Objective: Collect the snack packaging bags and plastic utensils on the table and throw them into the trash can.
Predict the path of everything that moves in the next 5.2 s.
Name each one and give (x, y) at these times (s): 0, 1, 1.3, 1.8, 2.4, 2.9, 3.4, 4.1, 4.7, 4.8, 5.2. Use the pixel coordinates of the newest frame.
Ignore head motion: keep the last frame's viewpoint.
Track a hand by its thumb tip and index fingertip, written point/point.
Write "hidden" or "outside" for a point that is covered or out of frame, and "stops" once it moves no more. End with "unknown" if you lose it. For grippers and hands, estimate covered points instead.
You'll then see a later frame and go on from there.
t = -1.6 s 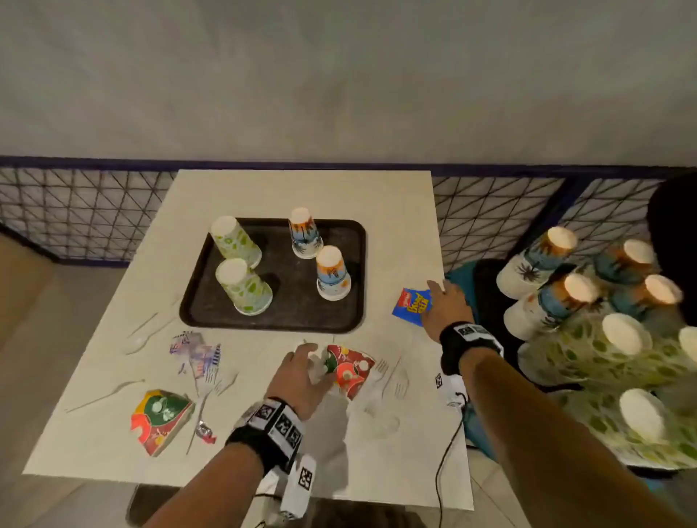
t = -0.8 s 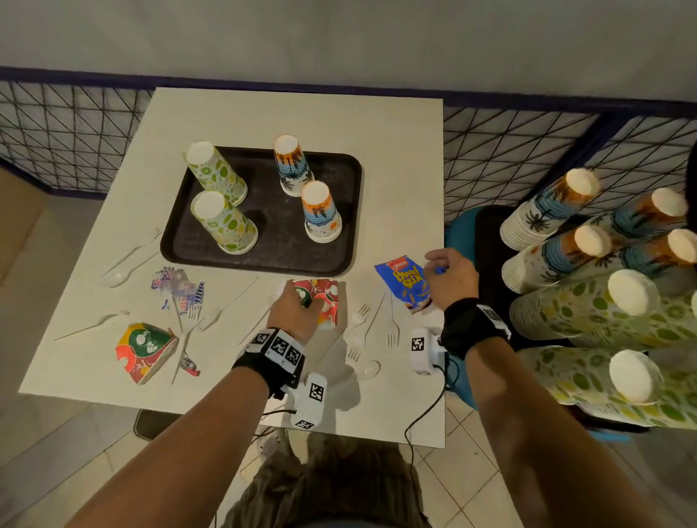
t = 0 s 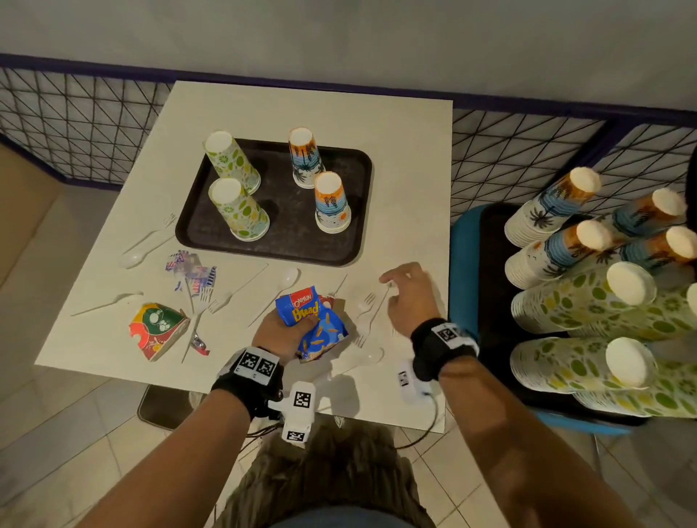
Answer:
blue snack bag: (311, 321) (306, 328) (297, 334) (326, 377) (349, 396) (345, 387) (322, 339) (258, 329) (195, 344) (188, 347) (169, 356)
white plastic fork: (363, 307) (363, 307) (362, 299) (356, 281) (422, 326) (394, 317) (372, 360) (313, 363) (240, 382) (236, 385) (217, 393)
white plastic fork: (371, 319) (364, 331) (363, 306) (352, 285) (420, 332) (391, 328) (369, 370) (305, 371) (223, 388) (218, 391) (197, 397)
white plastic fork: (339, 287) (339, 287) (339, 287) (339, 287) (339, 287) (339, 287) (339, 287) (339, 287) (339, 287) (304, 332) hidden
left hand: (320, 316)/(318, 317) (305, 322)/(301, 322) (296, 328)/(291, 327) (329, 376)/(318, 375) (344, 391)/(346, 370) (347, 391)/(341, 390) (331, 331)/(340, 340) (264, 322)/(276, 330) (198, 333)/(204, 342) (192, 336)/(199, 344) (169, 346)/(184, 350)
right hand: (401, 300)/(382, 283) (397, 316)/(382, 311) (372, 306)/(378, 301) (358, 297)/(370, 299) (421, 352)/(420, 355) (387, 343)/(382, 346) (357, 342)/(349, 351) (283, 353)/(285, 369) (332, 322)/(324, 314) (332, 321)/(320, 314) (303, 318)/(306, 304)

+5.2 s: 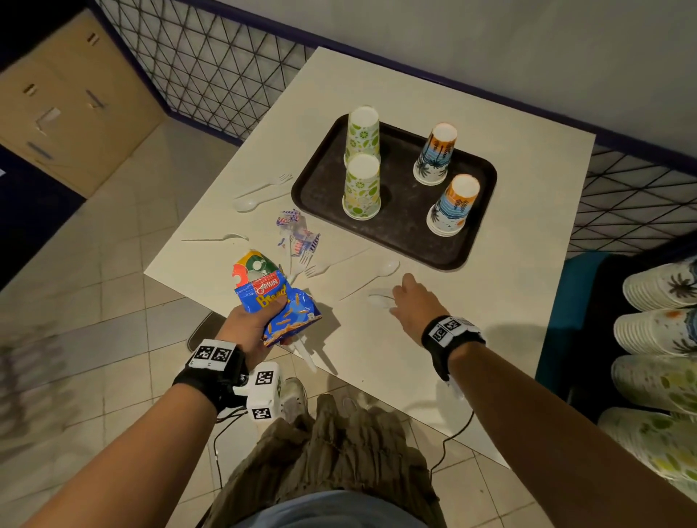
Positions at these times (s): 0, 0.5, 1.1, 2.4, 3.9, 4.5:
blue snack bag: (279, 306) (266, 311) (226, 337) (213, 348) (209, 327) (209, 327)
red and green snack bag: (254, 268) (254, 268) (254, 268) hidden (270, 270) (255, 281)
white plastic fork: (304, 354) (288, 360) (254, 390) hidden hidden hidden
white plastic fork: (304, 354) (288, 360) (254, 390) hidden hidden hidden
white plastic spoon: (382, 300) (393, 267) (350, 278) (227, 333) hidden hidden
white plastic spoon: (374, 278) (359, 287) (346, 279) (221, 333) hidden hidden
white plastic fork: (300, 268) (300, 268) (300, 268) hidden (307, 280) (285, 280)
left hand: (283, 298)/(289, 305) (269, 300)/(272, 307) (222, 329)/(226, 331) (207, 346)/(207, 353) (265, 292)/(265, 248) (259, 279)/(239, 277)
right hand: (393, 309)/(399, 297) (361, 268)/(402, 278) (343, 294)/(347, 298) (223, 338)/(230, 336) (307, 289)/(304, 284) (286, 285)/(308, 275)

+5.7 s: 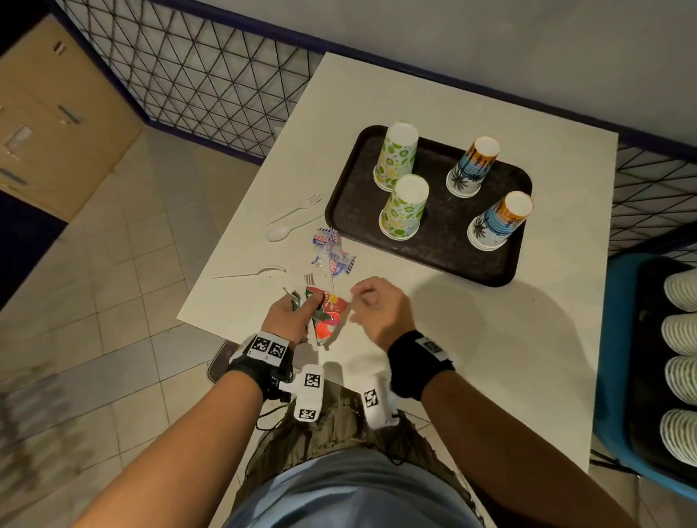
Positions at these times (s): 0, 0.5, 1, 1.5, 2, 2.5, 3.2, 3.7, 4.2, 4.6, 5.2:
red and green snack bag: (325, 314) (325, 313) (323, 295) (304, 291) (287, 298) (299, 297) (310, 285) (256, 288) (222, 299) (243, 280) (273, 287)
clear wrapper with blue print: (332, 251) (332, 251) (332, 251) (333, 252) (324, 277) (335, 276) hidden hidden hidden hidden hidden
white plastic fork: hidden (377, 285) (324, 284) (293, 288) (274, 296) (285, 295) (298, 283) (240, 287) (194, 291) (220, 274) (258, 279)
white plastic fork: (311, 305) (308, 303) (310, 297) (293, 288) (274, 296) (285, 295) (298, 283) (240, 287) (194, 291) (220, 274) (258, 279)
white plastic fork: (251, 273) (251, 273) (251, 273) (251, 273) (251, 273) (251, 273) (251, 273) (253, 275) (256, 276) (282, 240) (257, 254)
left hand: (319, 289)/(309, 317) (314, 292)/(308, 308) (309, 268)/(303, 285) (304, 283)/(290, 293) (288, 286)/(276, 299) (300, 290)/(291, 290) (306, 264)/(312, 298) (250, 276)/(250, 279) (213, 285)/(217, 295) (240, 269)/(238, 281) (274, 270)/(265, 260)
right hand: (354, 302)/(352, 296) (397, 292)/(401, 286) (332, 291)/(332, 288) (340, 268)/(349, 258) (334, 291)/(328, 272) (345, 279)/(337, 265) (317, 288)/(318, 278) (314, 273)/(299, 260) (286, 268)/(275, 265) (282, 238)/(298, 246) (256, 245)/(264, 236)

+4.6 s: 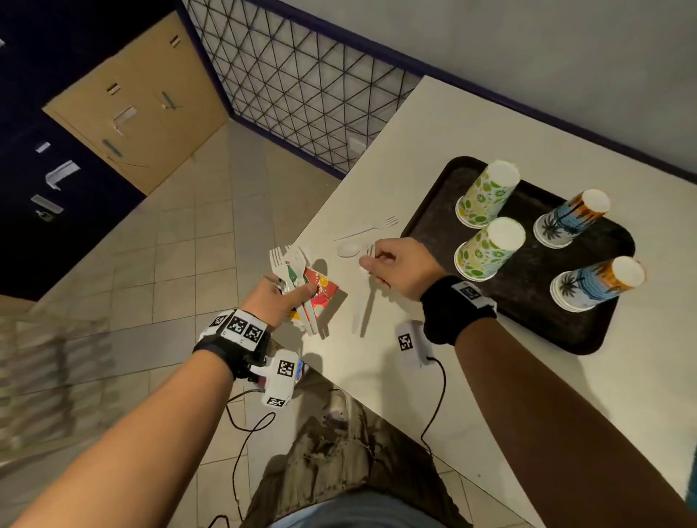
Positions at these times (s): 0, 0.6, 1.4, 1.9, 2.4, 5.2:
red and green snack bag: (315, 295) (345, 309) (313, 297) (306, 291) (332, 289) hidden
white plastic fork: (295, 285) (332, 298) (294, 287) (286, 280) (314, 280) hidden
white plastic fork: (295, 285) (332, 298) (294, 287) (286, 280) (314, 280) hidden
white plastic fork: (369, 267) (340, 274) (307, 277) (291, 268) (318, 272) hidden
white plastic spoon: (352, 249) (355, 259) (360, 272) (357, 226) (378, 234) hidden
white plastic fork: (370, 228) (370, 228) (370, 228) (379, 225) (377, 241) hidden
left hand: (315, 285)/(309, 294) (352, 294)/(339, 279) (310, 285)/(309, 276) (301, 280)/(300, 275) (332, 274)/(327, 266) unknown
right hand: (363, 261)/(379, 273) (334, 262)/(344, 256) (380, 262)/(369, 252) (353, 237)/(362, 232) (379, 257)/(379, 242) unknown

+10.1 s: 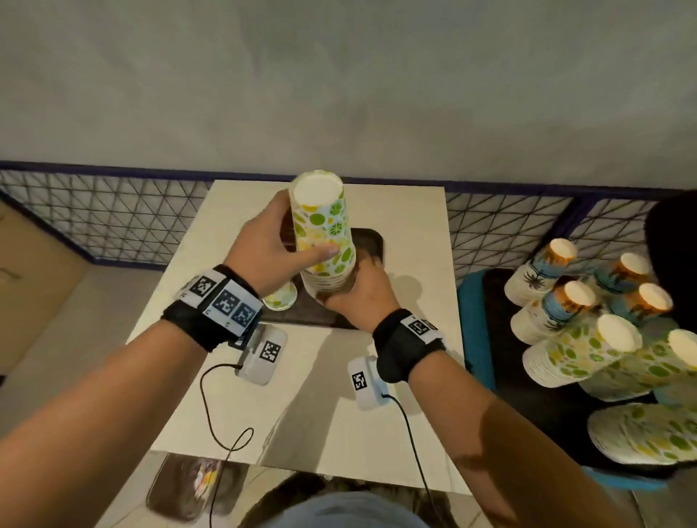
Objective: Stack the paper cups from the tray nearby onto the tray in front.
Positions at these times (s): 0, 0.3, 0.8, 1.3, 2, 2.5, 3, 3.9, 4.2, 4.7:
stack of green leaf-patterned paper cups: (322, 232) (259, 188) (256, 195) (263, 225) (263, 236) (263, 236) (263, 236) (263, 236) (263, 236) hidden
stack of green leaf-patterned paper cups: (580, 351) (580, 351) (580, 351) (580, 351) (580, 351) (580, 351) (531, 351) (491, 327) (431, 275) (297, 223)
left hand: (337, 250)/(312, 199) (249, 191)/(231, 156) (239, 193)/(226, 157) (254, 228)/(237, 192) (378, 250)/(372, 200) (622, 373)/(643, 320) (615, 368)/(607, 337) (576, 336)/(557, 288) (491, 284)/(478, 229) (274, 220)/(260, 171)
right hand: (320, 298)/(344, 254) (252, 243)/(276, 209) (244, 233)/(266, 211) (256, 236)/(268, 220) (411, 297)/(413, 276) (599, 427)/(613, 409) (550, 394)/(589, 380) (511, 380)/(535, 357) (430, 332)/(453, 306) (262, 274)/(294, 246)

